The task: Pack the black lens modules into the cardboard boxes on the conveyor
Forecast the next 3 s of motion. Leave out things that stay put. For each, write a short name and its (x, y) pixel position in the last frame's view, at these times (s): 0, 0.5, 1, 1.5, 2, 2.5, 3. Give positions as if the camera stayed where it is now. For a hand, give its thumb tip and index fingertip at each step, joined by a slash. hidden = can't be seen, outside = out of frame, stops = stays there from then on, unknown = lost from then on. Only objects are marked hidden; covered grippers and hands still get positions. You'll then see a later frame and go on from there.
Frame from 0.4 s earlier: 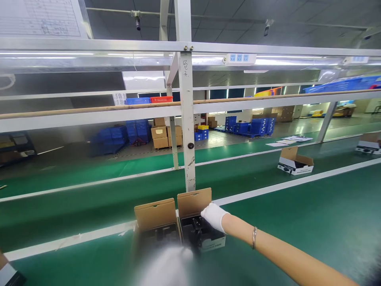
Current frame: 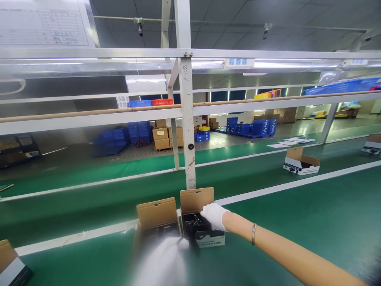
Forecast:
black lens module with cable: (201, 222) (200, 221) (200, 222) (199, 224) (199, 223) (208, 222) (210, 227)
open cardboard box with black insert: (202, 222) (202, 222) (202, 222) (202, 222) (202, 222) (202, 222) (204, 230)
right hand: (214, 225)/(207, 217) (209, 219)/(205, 216) (211, 220)/(204, 216) (207, 222)/(201, 221) (208, 222)/(204, 222) (206, 221)/(202, 214) (214, 223)/(216, 220)

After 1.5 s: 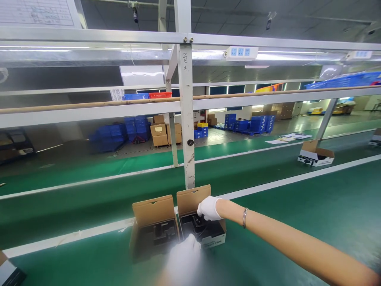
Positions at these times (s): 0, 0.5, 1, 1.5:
black lens module with cable: (198, 222) (199, 222) (209, 222) (210, 225)
left hand: (196, 261)/(195, 246) (195, 238)/(195, 236) (194, 196)/(197, 210) (210, 225)/(210, 221)
right hand: (207, 220)/(201, 219) (208, 220)/(204, 220) (207, 221)/(203, 214) (214, 222)/(217, 219)

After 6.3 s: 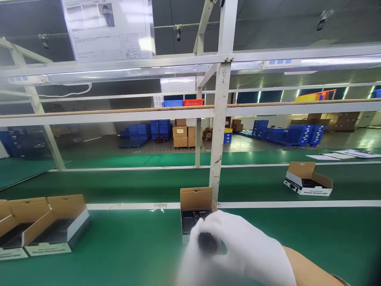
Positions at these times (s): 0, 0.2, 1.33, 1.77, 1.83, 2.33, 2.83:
black lens module with cable: (205, 245) (211, 250) (220, 227) (205, 215) (204, 215) (197, 216) (200, 213)
left hand: (199, 217)/(212, 229) (202, 220)/(217, 245) unknown
right hand: (217, 255)/(202, 251) (213, 253)/(204, 251) (228, 234)/(217, 213) (211, 211)/(207, 208) (212, 212)/(207, 210) (203, 224)/(196, 205) (208, 208)/(197, 195)

